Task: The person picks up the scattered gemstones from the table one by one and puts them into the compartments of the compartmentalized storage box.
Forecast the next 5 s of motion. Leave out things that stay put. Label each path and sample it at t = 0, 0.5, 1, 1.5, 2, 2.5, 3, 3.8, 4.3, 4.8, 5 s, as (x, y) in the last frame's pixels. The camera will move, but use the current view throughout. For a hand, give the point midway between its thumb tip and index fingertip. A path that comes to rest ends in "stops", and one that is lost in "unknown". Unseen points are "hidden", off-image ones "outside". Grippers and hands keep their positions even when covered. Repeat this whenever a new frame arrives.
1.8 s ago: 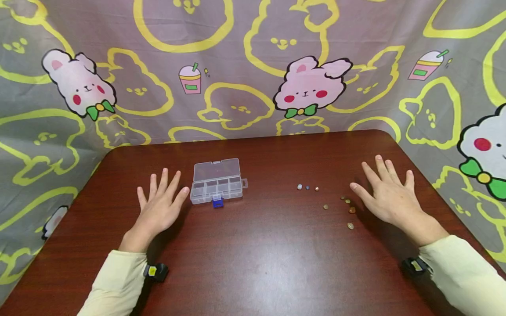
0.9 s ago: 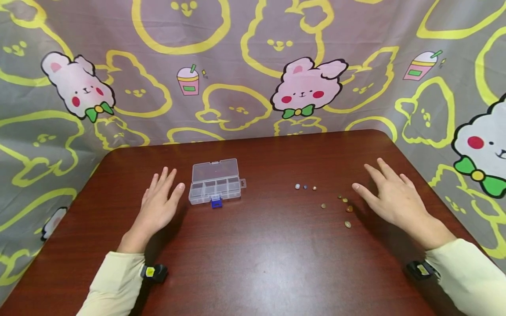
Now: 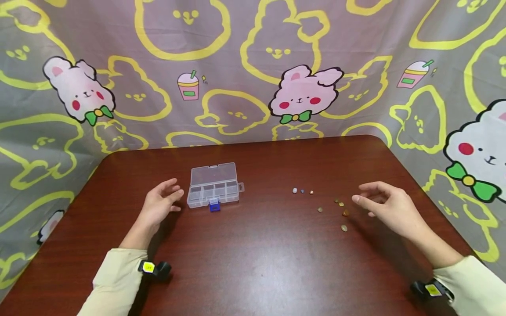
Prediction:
pale gray-green oval gemstone: (344, 228) (344, 228) (344, 228) (344, 228) (344, 228) (344, 228) (341, 226) (328, 220) (303, 211) (280, 204) (274, 202)
left hand: (178, 185) (182, 187) (185, 187) (185, 188) (188, 187) (190, 189) stops
right hand: (357, 195) (348, 209) (345, 219) (342, 224) (341, 225) (341, 226) (342, 228) (329, 222) (304, 213) (281, 207) (274, 205)

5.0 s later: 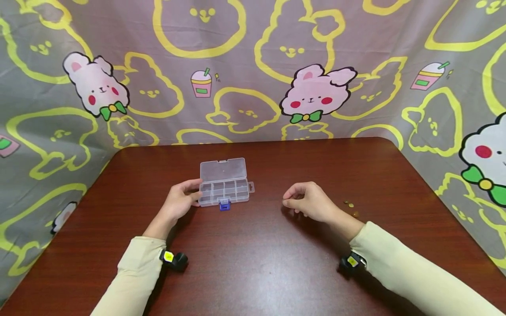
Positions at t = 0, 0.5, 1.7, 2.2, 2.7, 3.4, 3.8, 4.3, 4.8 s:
pale gray-green oval gemstone: (284, 201) (270, 195) (238, 184) (220, 183) (211, 184) (205, 184) (206, 186) (207, 190) (208, 193)
right hand: (284, 203) (271, 197) (238, 188) (220, 185) (210, 185) (204, 185) (207, 184) (224, 184) (248, 191)

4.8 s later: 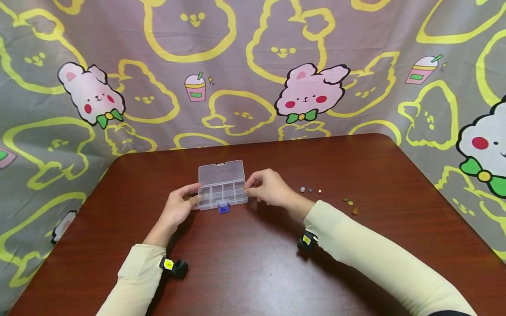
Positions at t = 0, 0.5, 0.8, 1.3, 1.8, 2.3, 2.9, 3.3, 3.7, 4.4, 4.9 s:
orange amber gemstone: (355, 212) (355, 212) (355, 212) (355, 212) (355, 212) (355, 212) (352, 209) (351, 210) (351, 210) (350, 211) (341, 207)
right hand: (245, 192) (281, 200) (312, 206) (345, 219) (353, 213) (354, 213) (353, 212) (352, 212) (352, 213) (352, 214) (342, 210)

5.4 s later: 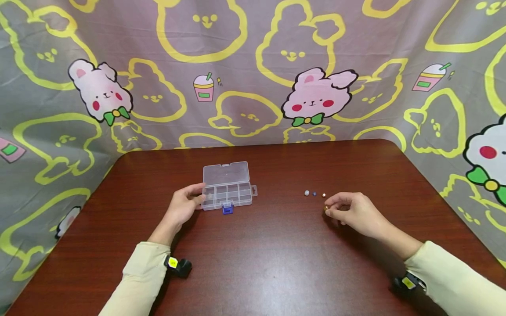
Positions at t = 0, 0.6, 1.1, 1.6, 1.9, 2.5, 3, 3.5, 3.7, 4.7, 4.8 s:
orange amber gemstone: (327, 208) (299, 203) (284, 199) (272, 197) (265, 195) (252, 192) (240, 190) (230, 188) (227, 187) (219, 185) (219, 186)
right hand: (327, 211) (300, 206) (284, 202) (272, 200) (264, 198) (251, 194) (239, 193) (229, 190) (225, 189) (218, 187) (217, 187)

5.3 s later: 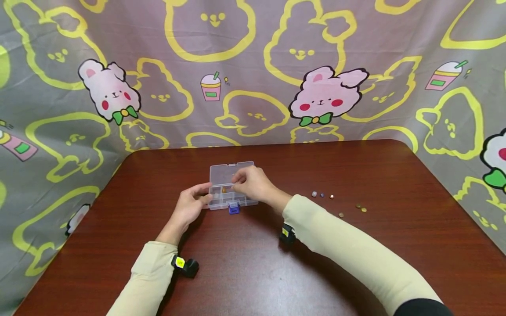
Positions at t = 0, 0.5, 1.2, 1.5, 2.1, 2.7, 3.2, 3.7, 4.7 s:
right hand: (231, 186) (252, 188) (300, 194) (316, 199) (341, 205) (361, 206) (365, 209) stops

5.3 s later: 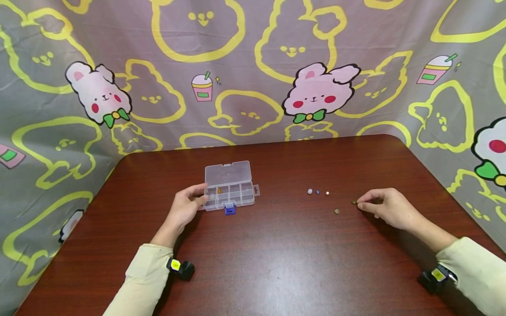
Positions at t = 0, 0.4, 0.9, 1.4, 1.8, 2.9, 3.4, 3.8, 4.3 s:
small yellow-green gemstone: (359, 204) (359, 203) (359, 202) (354, 198) (344, 196) (285, 188) (265, 186) (253, 185) (242, 182)
right hand: (359, 206) (360, 205) (360, 204) (355, 200) (345, 199) (286, 191) (265, 190) (253, 187) (240, 185)

